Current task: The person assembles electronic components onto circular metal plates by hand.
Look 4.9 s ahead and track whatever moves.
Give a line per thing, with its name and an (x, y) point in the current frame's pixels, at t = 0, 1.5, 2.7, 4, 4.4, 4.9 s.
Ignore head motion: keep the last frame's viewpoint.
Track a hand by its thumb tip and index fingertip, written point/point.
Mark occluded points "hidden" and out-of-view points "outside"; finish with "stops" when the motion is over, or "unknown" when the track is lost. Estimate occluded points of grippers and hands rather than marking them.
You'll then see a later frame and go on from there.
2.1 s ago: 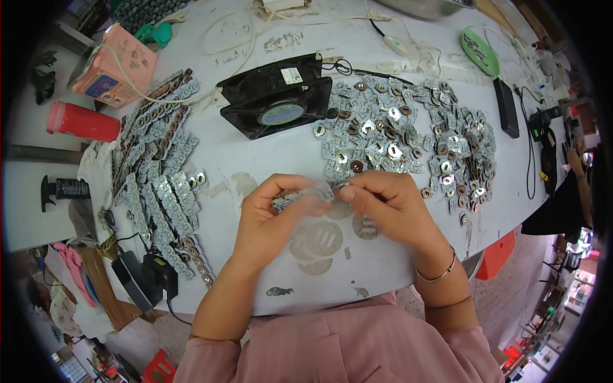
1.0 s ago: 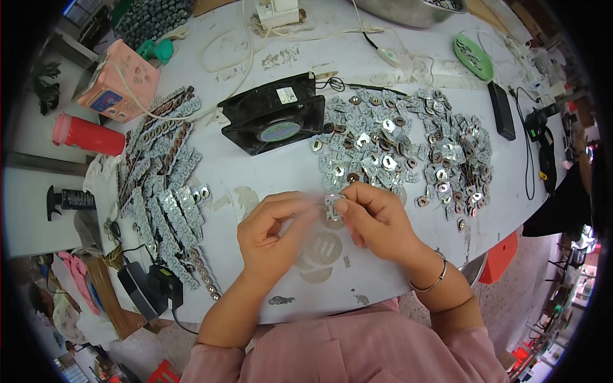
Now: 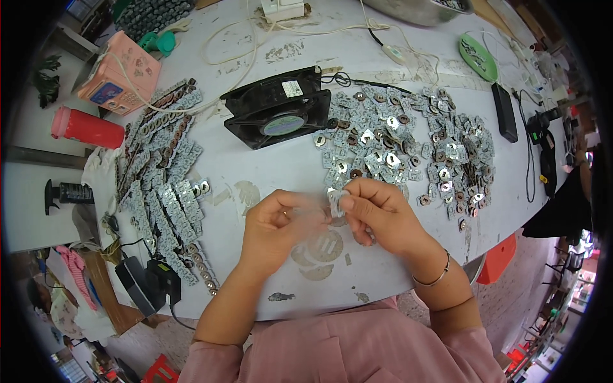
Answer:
metal plate strip: (321, 206) (331, 203) (333, 197) (346, 201) (394, 155) hidden
long metal strip with round discs: (203, 269) (203, 269) (203, 269) (203, 269) (211, 267) (221, 265)
left hand: (316, 217)/(313, 207) (315, 214)/(313, 201) (319, 212)/(320, 196) (332, 216)/(329, 202) (232, 196)/(214, 170) (226, 262)/(203, 232)
right hand: (345, 201)/(342, 214) (345, 200)/(343, 215) (349, 197)/(356, 204) (350, 198)/(363, 214) (389, 160)/(401, 167) (368, 175)/(375, 177)

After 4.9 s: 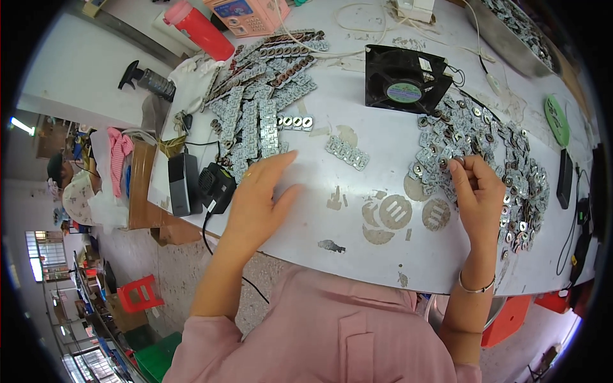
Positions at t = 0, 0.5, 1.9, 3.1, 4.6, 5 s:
long metal strip with round discs: (301, 183) (312, 185) (395, 174) (401, 190) (419, 161) (422, 165)
left hand: (296, 192)/(291, 153) (293, 206)/(304, 179) (368, 176)/(367, 156) (376, 193)/(381, 185) (401, 171)/(404, 159) (396, 172)/(401, 157)
right hand: (455, 164)/(459, 170) (438, 173)/(445, 174) (428, 159)/(415, 163) (415, 201)/(409, 197) (427, 163)/(424, 181) (422, 177)/(417, 185)

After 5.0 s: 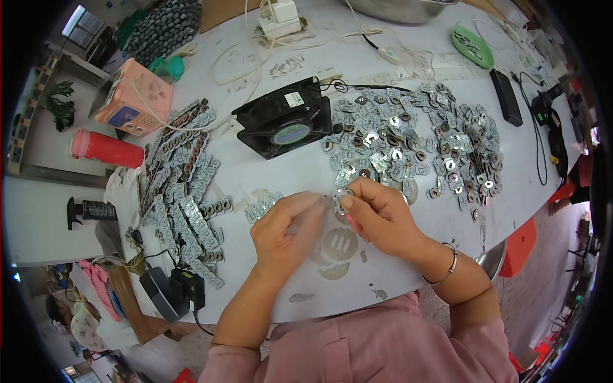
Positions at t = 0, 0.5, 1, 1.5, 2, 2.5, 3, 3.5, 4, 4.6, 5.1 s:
long metal strip with round discs: (330, 203) (312, 214) (314, 233) (328, 209) (316, 211) (319, 221) (331, 210) (319, 208) (332, 207) (334, 205) (336, 202)
left hand: (319, 210)/(314, 196) (328, 214)/(326, 198) (318, 240)/(319, 230) (319, 216)/(319, 204) (322, 213)/(323, 200) (323, 227)/(321, 213) (317, 216)/(315, 204) (321, 213)/(321, 199) (322, 222)/(319, 210) (316, 217)/(315, 203) (320, 218)/(320, 203)
right hand: (345, 203)/(346, 210) (371, 179)/(374, 178) (338, 232)/(342, 243) (345, 206)/(349, 214) (358, 197)/(355, 195) (345, 216)/(345, 229) (345, 207)/(350, 219) (354, 201)/(356, 199) (348, 201)/(352, 214) (342, 205)/(349, 215) (343, 199)/(349, 211)

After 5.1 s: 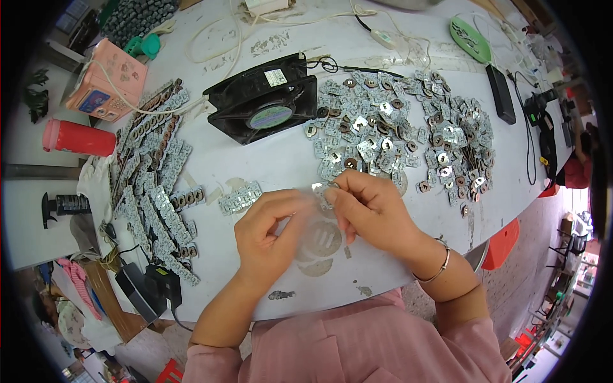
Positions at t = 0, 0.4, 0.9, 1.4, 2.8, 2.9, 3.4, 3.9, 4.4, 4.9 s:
long metal strip with round discs: (321, 197) (286, 205) (293, 218) (312, 203) (330, 205) (322, 199) (335, 219) (323, 206) (370, 160) hidden
short metal plate strip: (239, 197) (239, 197) (239, 197) (239, 197) (239, 197) (239, 197) (239, 197) (239, 197) (247, 195) (307, 217)
left hand: (303, 214)/(303, 198) (286, 212)/(281, 199) (275, 211)/(283, 205) (300, 216)/(296, 204) (314, 213)/(319, 195) (305, 209)/(309, 192) (317, 226)/(327, 208) (311, 224)/(307, 204) (262, 202)/(246, 178) (312, 226)/(310, 212)
right hand: (330, 195)/(336, 208) (326, 210)/(325, 212) (316, 221)/(316, 229) (327, 206)/(329, 212) (346, 209)/(344, 214) (346, 207)/(343, 211) (341, 211)/(351, 226) (331, 199)/(336, 218) (367, 167)/(373, 168) (338, 208)/(343, 207)

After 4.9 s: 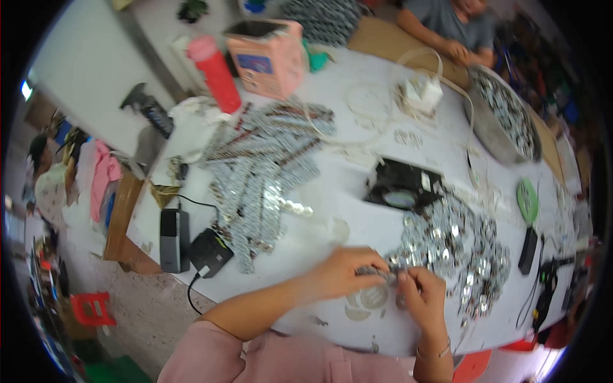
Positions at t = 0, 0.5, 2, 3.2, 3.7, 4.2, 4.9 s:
short metal plate strip: (377, 273) (370, 261) (386, 261) (364, 277) hidden hidden hidden
left hand: (380, 281)/(383, 271) (367, 269)/(370, 259) (374, 260)/(383, 252) (366, 277)/(370, 270) (383, 261)/(390, 252) (415, 245)/(421, 238) (370, 265)/(379, 258)
right hand: (403, 277)/(404, 278) (396, 272)/(395, 270) (398, 260)/(392, 268) (389, 278)/(386, 290) (402, 261)/(402, 267) (403, 249)/(399, 255) (396, 251)/(397, 263)

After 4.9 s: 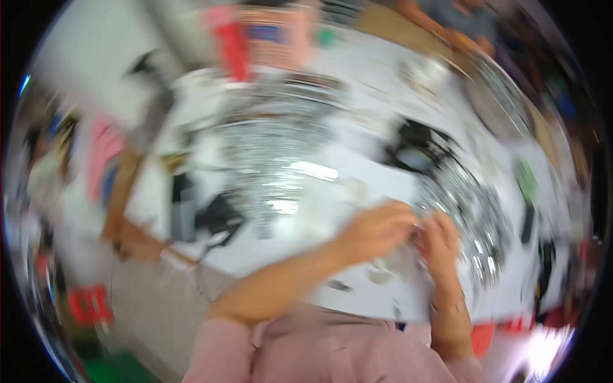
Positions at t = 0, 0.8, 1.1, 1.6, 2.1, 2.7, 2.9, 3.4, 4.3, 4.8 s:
right hand: (425, 221)/(425, 232) (425, 231)/(422, 237) (427, 230)/(425, 235) (433, 226)/(427, 229) (430, 223)/(423, 233) (423, 232)/(418, 236) (425, 230)/(420, 221) (427, 227)/(421, 234) (429, 225)/(422, 230) (437, 232)/(436, 232)

